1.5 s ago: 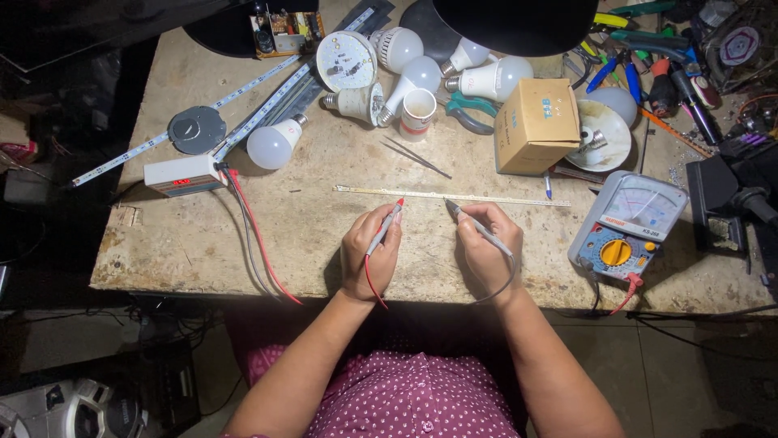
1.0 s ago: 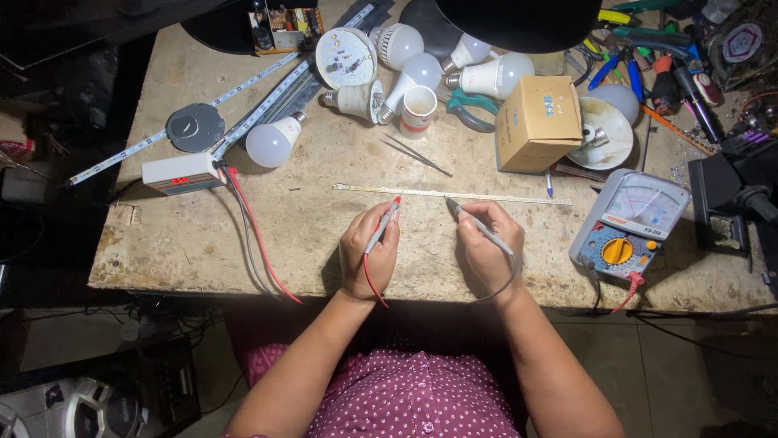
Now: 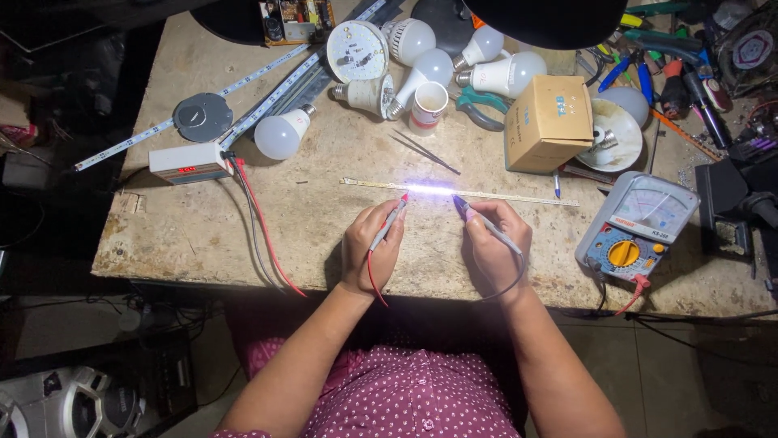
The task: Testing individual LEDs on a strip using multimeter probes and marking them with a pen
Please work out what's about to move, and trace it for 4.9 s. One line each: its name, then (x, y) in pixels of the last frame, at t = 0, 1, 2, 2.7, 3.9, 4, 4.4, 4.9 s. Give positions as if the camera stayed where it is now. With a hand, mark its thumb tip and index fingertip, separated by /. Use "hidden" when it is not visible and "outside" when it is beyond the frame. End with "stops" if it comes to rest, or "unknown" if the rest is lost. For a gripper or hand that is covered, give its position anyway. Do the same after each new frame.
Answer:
left hand: (401, 212)/(401, 203) (397, 214)/(396, 203) (394, 214)/(392, 201) (393, 214)/(393, 204) (391, 212)/(389, 201) stops

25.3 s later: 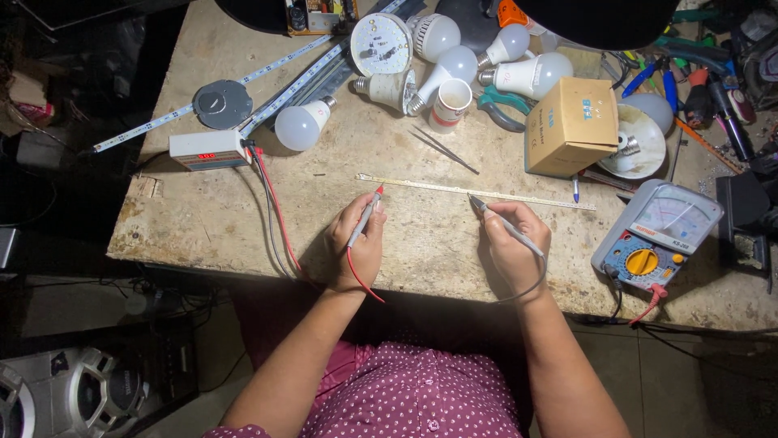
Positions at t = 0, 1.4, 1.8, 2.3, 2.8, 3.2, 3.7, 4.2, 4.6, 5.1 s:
grey test probe with black tip and dark lead: (506, 225) (509, 224) (509, 224) (509, 224) (426, 208) stops
right hand: (490, 215)/(489, 208) (493, 214)/(492, 206) (491, 215)/(489, 207) (492, 212)/(490, 205) (411, 200)/(410, 191) stops

